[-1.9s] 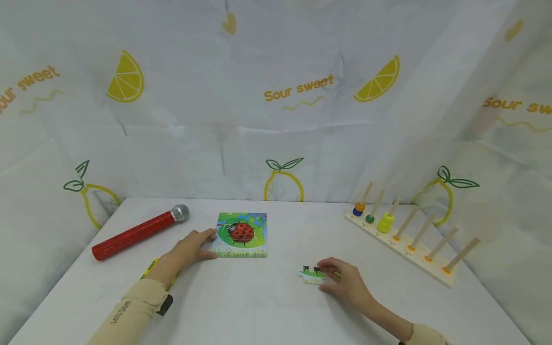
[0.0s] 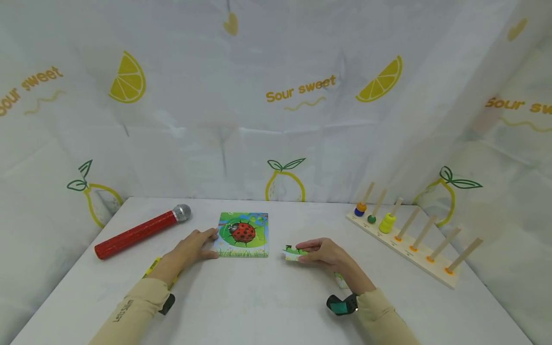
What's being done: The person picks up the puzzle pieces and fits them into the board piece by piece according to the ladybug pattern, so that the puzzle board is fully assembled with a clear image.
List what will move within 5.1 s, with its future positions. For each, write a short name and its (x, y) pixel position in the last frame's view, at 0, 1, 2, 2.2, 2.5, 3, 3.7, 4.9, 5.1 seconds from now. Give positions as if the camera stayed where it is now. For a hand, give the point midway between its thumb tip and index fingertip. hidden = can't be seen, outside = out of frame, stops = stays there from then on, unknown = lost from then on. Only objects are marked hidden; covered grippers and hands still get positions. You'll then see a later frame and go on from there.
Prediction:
puzzle piece with black ladybug legs: (295, 253) (259, 246) (242, 245) stops
right hand: (305, 255) (270, 246) (250, 244) (250, 244) (249, 246) (249, 245) (250, 245) (353, 252) (357, 269)

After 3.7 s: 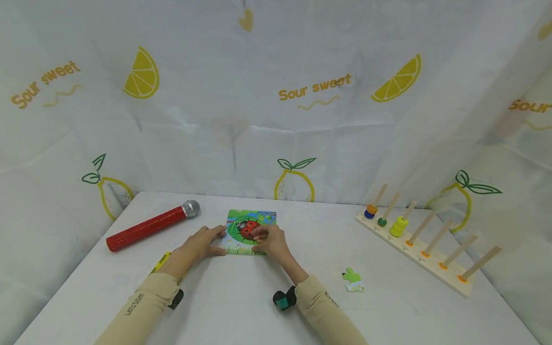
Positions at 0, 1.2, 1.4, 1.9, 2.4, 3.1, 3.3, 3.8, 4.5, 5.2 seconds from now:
light green and white corner puzzle piece: (353, 280) (353, 280) (353, 280) (352, 278) (334, 266) (306, 254) (297, 251) (281, 245) (269, 242) (268, 246)
right hand: (258, 244) (363, 256) (366, 273) (361, 278) (344, 267) (316, 257) (308, 253) (291, 247) (277, 244) (272, 244)

